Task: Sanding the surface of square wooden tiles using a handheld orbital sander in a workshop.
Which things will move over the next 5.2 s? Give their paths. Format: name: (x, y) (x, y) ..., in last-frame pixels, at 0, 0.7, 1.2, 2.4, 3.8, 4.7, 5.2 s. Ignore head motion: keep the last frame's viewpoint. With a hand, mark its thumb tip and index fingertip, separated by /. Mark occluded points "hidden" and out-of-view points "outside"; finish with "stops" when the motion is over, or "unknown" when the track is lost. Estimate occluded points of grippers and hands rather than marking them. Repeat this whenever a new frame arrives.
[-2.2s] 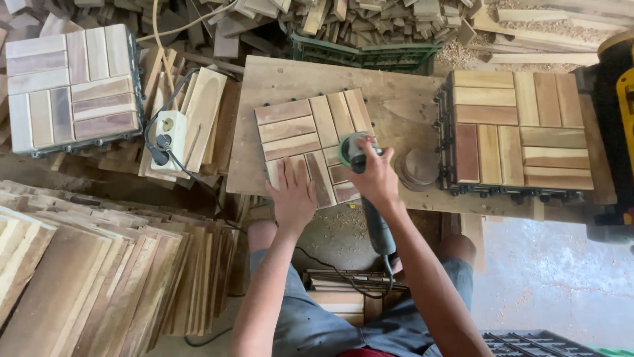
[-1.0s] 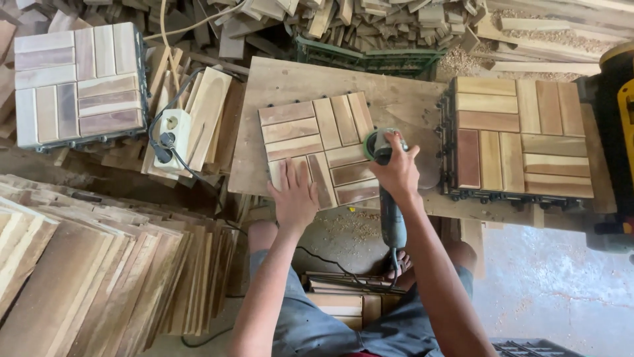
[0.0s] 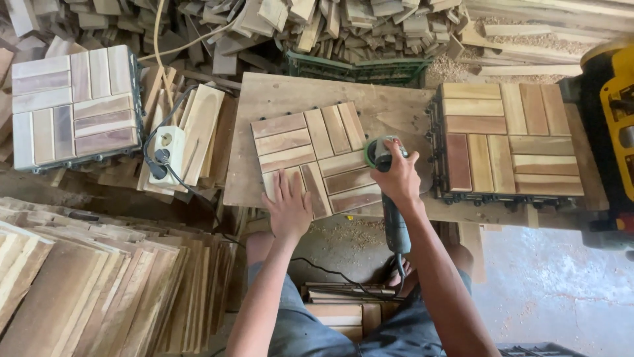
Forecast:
square slatted wooden tile: (314, 162) (316, 157) (311, 145) (320, 137) stops
handheld sander with green pad: (391, 188) (407, 195) (397, 206) (383, 201) (365, 217) (394, 203) (361, 209)
left hand: (309, 193)/(297, 174) (295, 164)/(274, 147) (291, 137)/(287, 117) (332, 108)/(332, 89) (296, 163)/(275, 148) stops
right hand: (374, 174)/(385, 144) (387, 185)/(403, 152) (376, 199)/(386, 166) (367, 208)/(371, 176) (342, 207)/(347, 173) (377, 185)/(389, 157) (341, 201)/(345, 168)

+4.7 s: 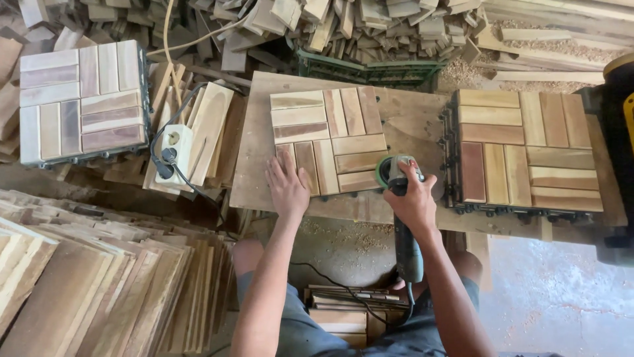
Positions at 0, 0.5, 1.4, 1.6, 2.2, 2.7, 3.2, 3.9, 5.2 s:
handheld sander with green pad: (404, 212) (370, 218) (361, 216) (379, 217) (368, 208) (401, 209) (362, 209) (404, 204) (359, 198)
right hand: (388, 194)/(401, 165) (350, 208)/(355, 175) (340, 206)/(347, 175) (360, 202)/(369, 175) (349, 196)/(356, 169) (384, 192)/(396, 165) (343, 199)/(348, 169) (386, 185)/(400, 159) (341, 185)/(345, 155)

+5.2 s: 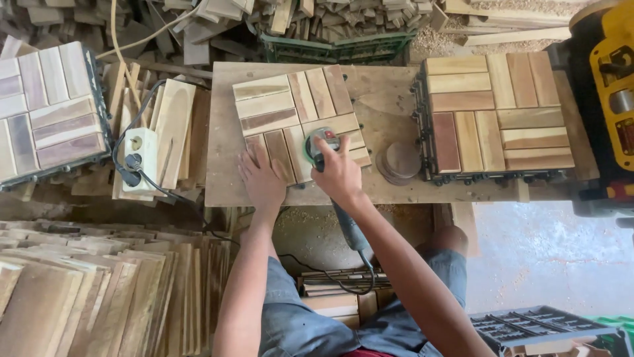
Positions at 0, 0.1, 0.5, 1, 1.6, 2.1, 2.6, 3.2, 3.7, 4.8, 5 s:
handheld sander with green pad: (335, 182) (331, 180) (346, 175) (373, 171) (328, 175) (370, 164) (322, 172) (362, 159) (333, 165) (345, 159) (364, 154)
right hand: (315, 171)/(316, 141) (312, 171)/(312, 140) (327, 164)/(329, 133) (356, 157)/(361, 127) (308, 165)/(308, 135) (354, 148)/(361, 120) (302, 162)/(300, 132) (348, 142)/(357, 114) (315, 151)/(318, 123) (328, 145)/(331, 116) (347, 140)/(353, 112)

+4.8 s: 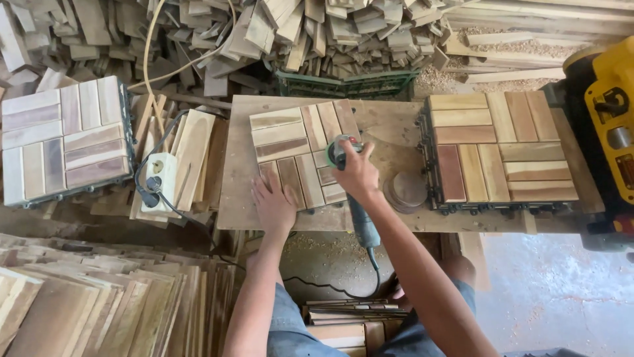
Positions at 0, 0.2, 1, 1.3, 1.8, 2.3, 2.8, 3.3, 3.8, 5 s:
handheld sander with green pad: (354, 185) (371, 181) (352, 182) (371, 178) (329, 187) (358, 181) (375, 175) (382, 175) (357, 187) (374, 182)
right hand: (337, 172)/(341, 145) (355, 168)/(362, 142) (335, 168)/(339, 142) (356, 161)/(364, 136) (311, 176)/(312, 149) (342, 167)/(345, 140) (360, 160)/(365, 134) (367, 160)/(373, 134) (340, 172)/(345, 146) (359, 169)/(364, 142)

